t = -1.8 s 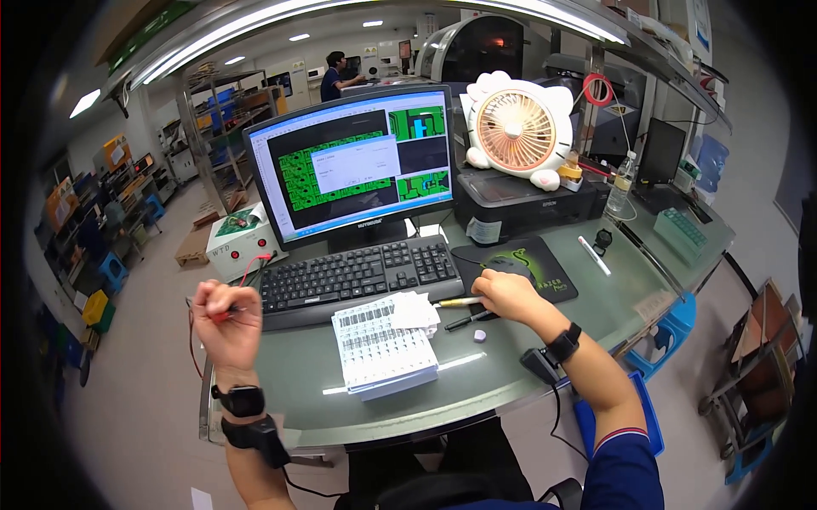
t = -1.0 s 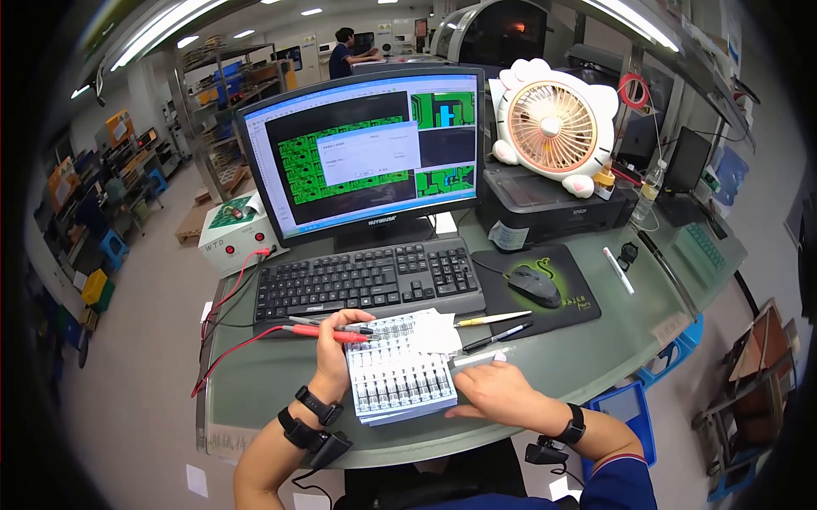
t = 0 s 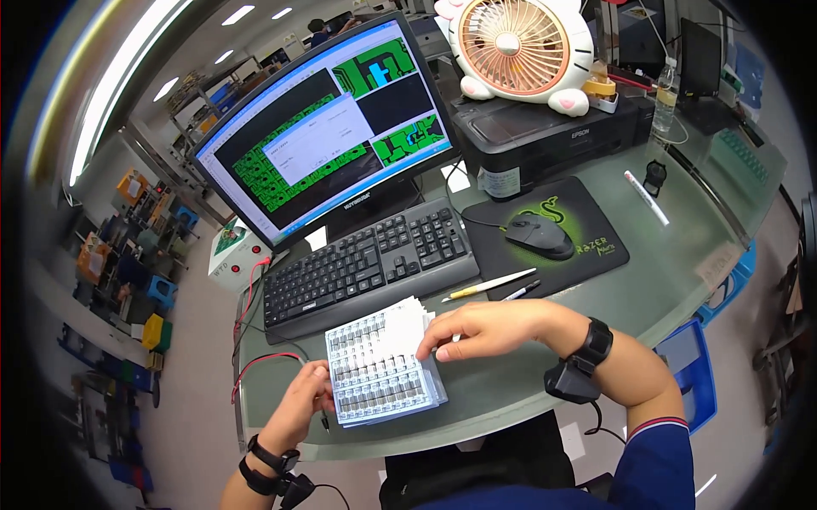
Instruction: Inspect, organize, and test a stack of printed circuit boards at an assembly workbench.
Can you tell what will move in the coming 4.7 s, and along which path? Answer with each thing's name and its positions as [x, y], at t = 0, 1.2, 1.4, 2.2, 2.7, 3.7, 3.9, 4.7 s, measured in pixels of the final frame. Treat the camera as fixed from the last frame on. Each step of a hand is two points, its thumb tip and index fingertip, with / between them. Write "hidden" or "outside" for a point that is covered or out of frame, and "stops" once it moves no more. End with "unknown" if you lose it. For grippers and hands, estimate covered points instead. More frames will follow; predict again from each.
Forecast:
stack of pale blue circuit boards with paper slips: [382, 365] [361, 370] [358, 372] [359, 379] stops
left hand: [315, 369]/[332, 368] [301, 384]/[311, 369] [296, 388]/[306, 370] [309, 399]/[315, 376] [308, 401]/[314, 378] [313, 410]/[318, 388] [313, 413]/[318, 391] [313, 406]/[318, 384]
right hand: [439, 362]/[420, 358] [419, 317]/[428, 314] [411, 323]/[429, 318] [444, 354]/[436, 349] [439, 374]/[429, 363] [427, 331]/[419, 308] [429, 346]/[417, 314] [454, 393]/[435, 363]

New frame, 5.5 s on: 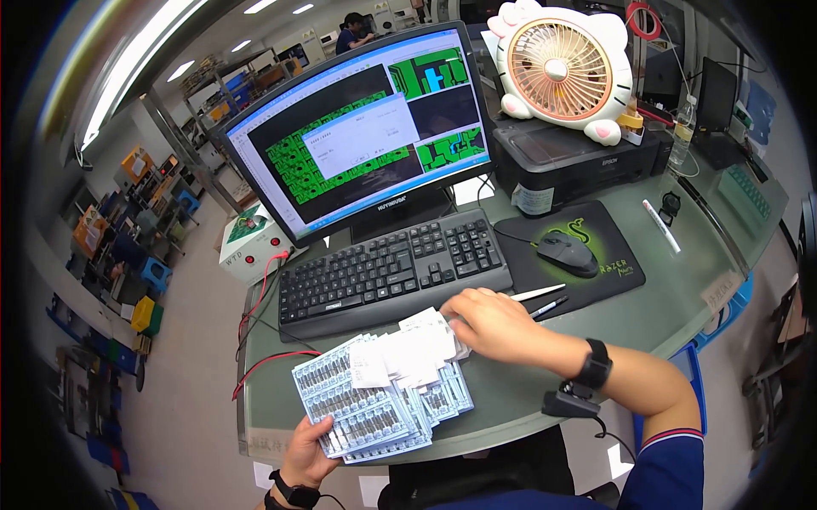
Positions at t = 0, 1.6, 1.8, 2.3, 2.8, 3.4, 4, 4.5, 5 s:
stack of pale blue circuit boards with paper slips: [380, 389] [373, 392] [370, 396] [369, 395] [370, 393] [368, 405] [367, 400] [360, 405] [354, 411]
pale blue circuit board with paper slip: hidden [439, 342] [434, 342] [582, 253] [592, 281] [339, 404] [342, 411] [345, 413] [355, 396]
pale blue circuit board with paper slip: hidden hidden hidden hidden hidden hidden [436, 372] [439, 368] [478, 331]
left hand: [328, 417]/[336, 395] [322, 425]/[326, 398] [320, 425]/[324, 398] [309, 432]/[314, 407] [307, 433]/[315, 412] [296, 411]/[321, 401] [319, 430]/[321, 408] [322, 435]/[325, 411] [331, 423]/[338, 398]
right hand: [455, 329]/[450, 319] [477, 357]/[469, 341] [469, 351]/[467, 344] [627, 252]/[626, 243] [634, 273]/[632, 264] [358, 388]/[348, 379] [447, 342]/[464, 336] [459, 343]/[474, 334] [508, 306]/[510, 292]

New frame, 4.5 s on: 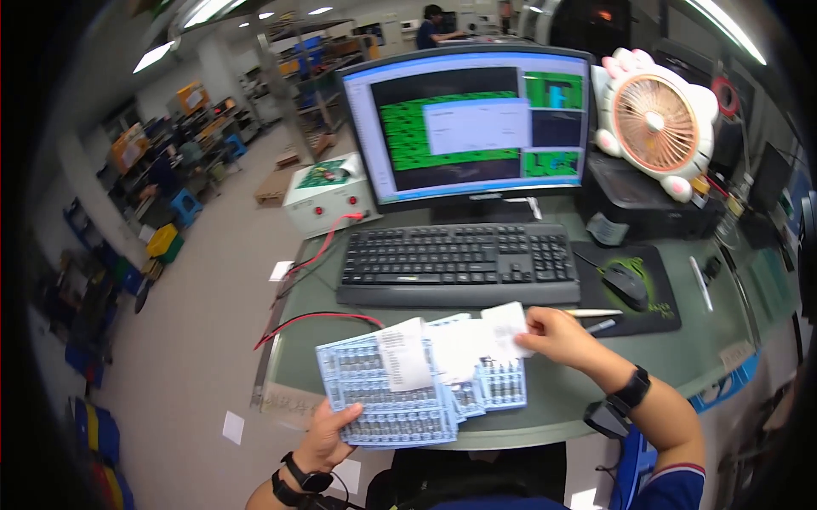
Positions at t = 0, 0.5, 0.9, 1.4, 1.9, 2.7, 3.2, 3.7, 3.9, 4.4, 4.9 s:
stack of pale blue circuit boards with paper slips: [419, 382] [420, 387] [415, 386] [455, 379] [482, 390] [482, 390] [482, 390] [482, 390] [476, 374] [475, 364] [477, 366]
pale blue circuit board with paper slip: [387, 389] [404, 374] [380, 392] [425, 373] [466, 344] [437, 347] [424, 325] [456, 343] [460, 346] [473, 343] [472, 345]
pale blue circuit board with paper slip: [493, 363] [529, 338] [507, 346] [587, 275] [585, 275] [567, 293] [489, 336] hidden hidden hidden hidden
left hand: [360, 407]/[364, 383] [377, 396]/[386, 372] [355, 411]/[361, 387] [400, 390]/[413, 374] [441, 354]/[427, 327] [393, 347]/[388, 356] [361, 332]/[375, 336] [393, 339]/[409, 329] [413, 341]/[435, 328] [399, 381]/[386, 344] [444, 306]/[450, 304]
right hand: [519, 343]/[532, 338] [568, 319]/[566, 309] [549, 331]/[557, 322] [635, 269]/[625, 250] [625, 266]/[612, 253] [611, 279]/[615, 274] [524, 313]/[529, 301] [551, 347]/[540, 340] [540, 352]/[527, 347] [543, 355]/[528, 345] [582, 427]/[559, 422]

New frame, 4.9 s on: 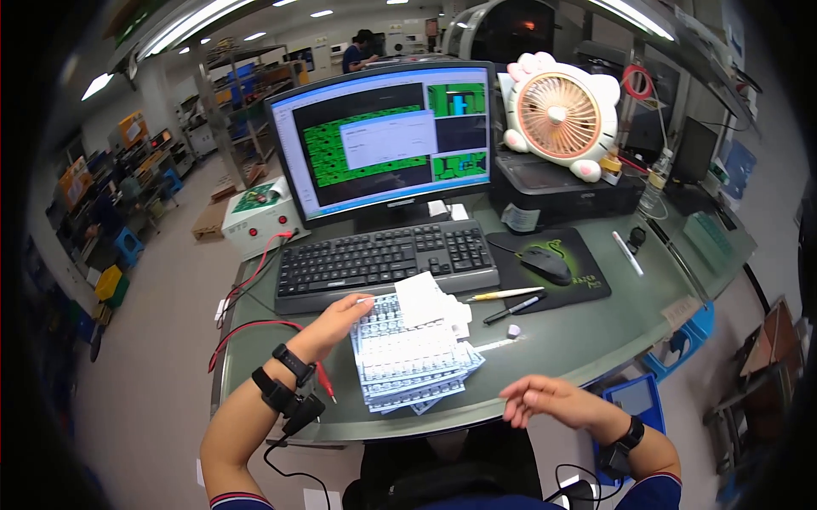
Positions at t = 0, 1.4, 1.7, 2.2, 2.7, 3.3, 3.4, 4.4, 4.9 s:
stack of pale blue circuit boards with paper slips: [412, 356] [458, 401] [457, 402] [418, 335] [418, 345] [418, 346] [419, 345] [419, 338] [400, 323]
pale blue circuit board with paper slip: [405, 337] [450, 399] [449, 401] [414, 357] [414, 373] [419, 374] [420, 374] [418, 370] hidden
left hand: [373, 304]/[380, 304] [424, 393]/[409, 380] [422, 401]/[408, 373] [384, 376]/[381, 328] [389, 392]/[364, 324] [402, 385]/[354, 312] [404, 387]/[355, 313] [410, 378]/[371, 324] [379, 371]/[384, 348]
right hand: [525, 395]/[502, 395] [487, 425]/[477, 417] [484, 434]/[478, 416] [462, 379]/[462, 325] [458, 382]/[470, 297] [468, 385]/[478, 288] [470, 384]/[482, 285] [489, 339]/[473, 290] [426, 321]/[439, 282]

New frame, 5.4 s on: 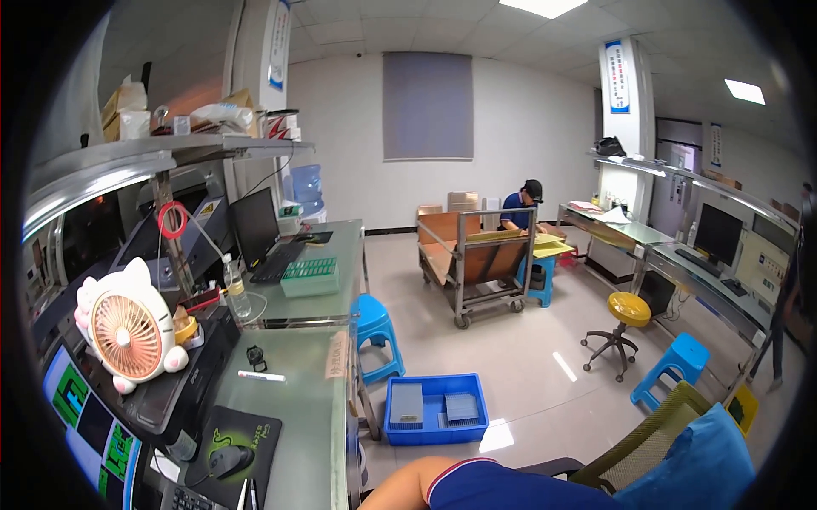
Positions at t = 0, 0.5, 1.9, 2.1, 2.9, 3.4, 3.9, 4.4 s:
left hand: outside outside/[289, 493] outside outside unknown

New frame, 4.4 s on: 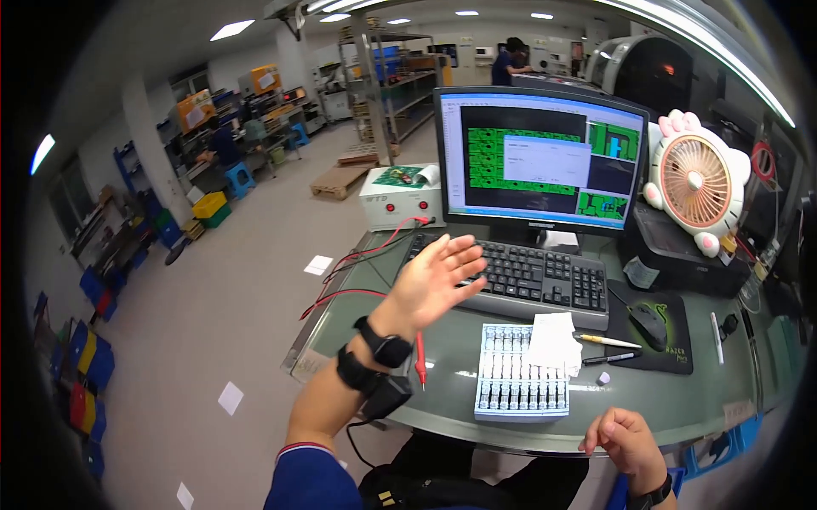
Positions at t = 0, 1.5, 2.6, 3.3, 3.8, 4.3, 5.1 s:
red and grey test probe pair: [416, 360] [318, 291] [460, 304] [448, 257] [468, 270] [464, 259] [485, 285]
pale blue circuit board with paper slip: [523, 370] [523, 370] [523, 370] [508, 359] [514, 364] stops
left hand: [439, 238]/[470, 245] [312, 292]/[329, 278] [467, 298]/[498, 315] [452, 254]/[464, 262] [474, 261]/[487, 273] [475, 255]/[488, 262] [506, 294]/[515, 302]
right hand: [606, 425]/[603, 438] [601, 394]/[603, 372] [559, 387]/[566, 369] [546, 319]/[540, 303] [543, 327]/[542, 309] [528, 316]/[524, 309] [543, 316]/[540, 278]

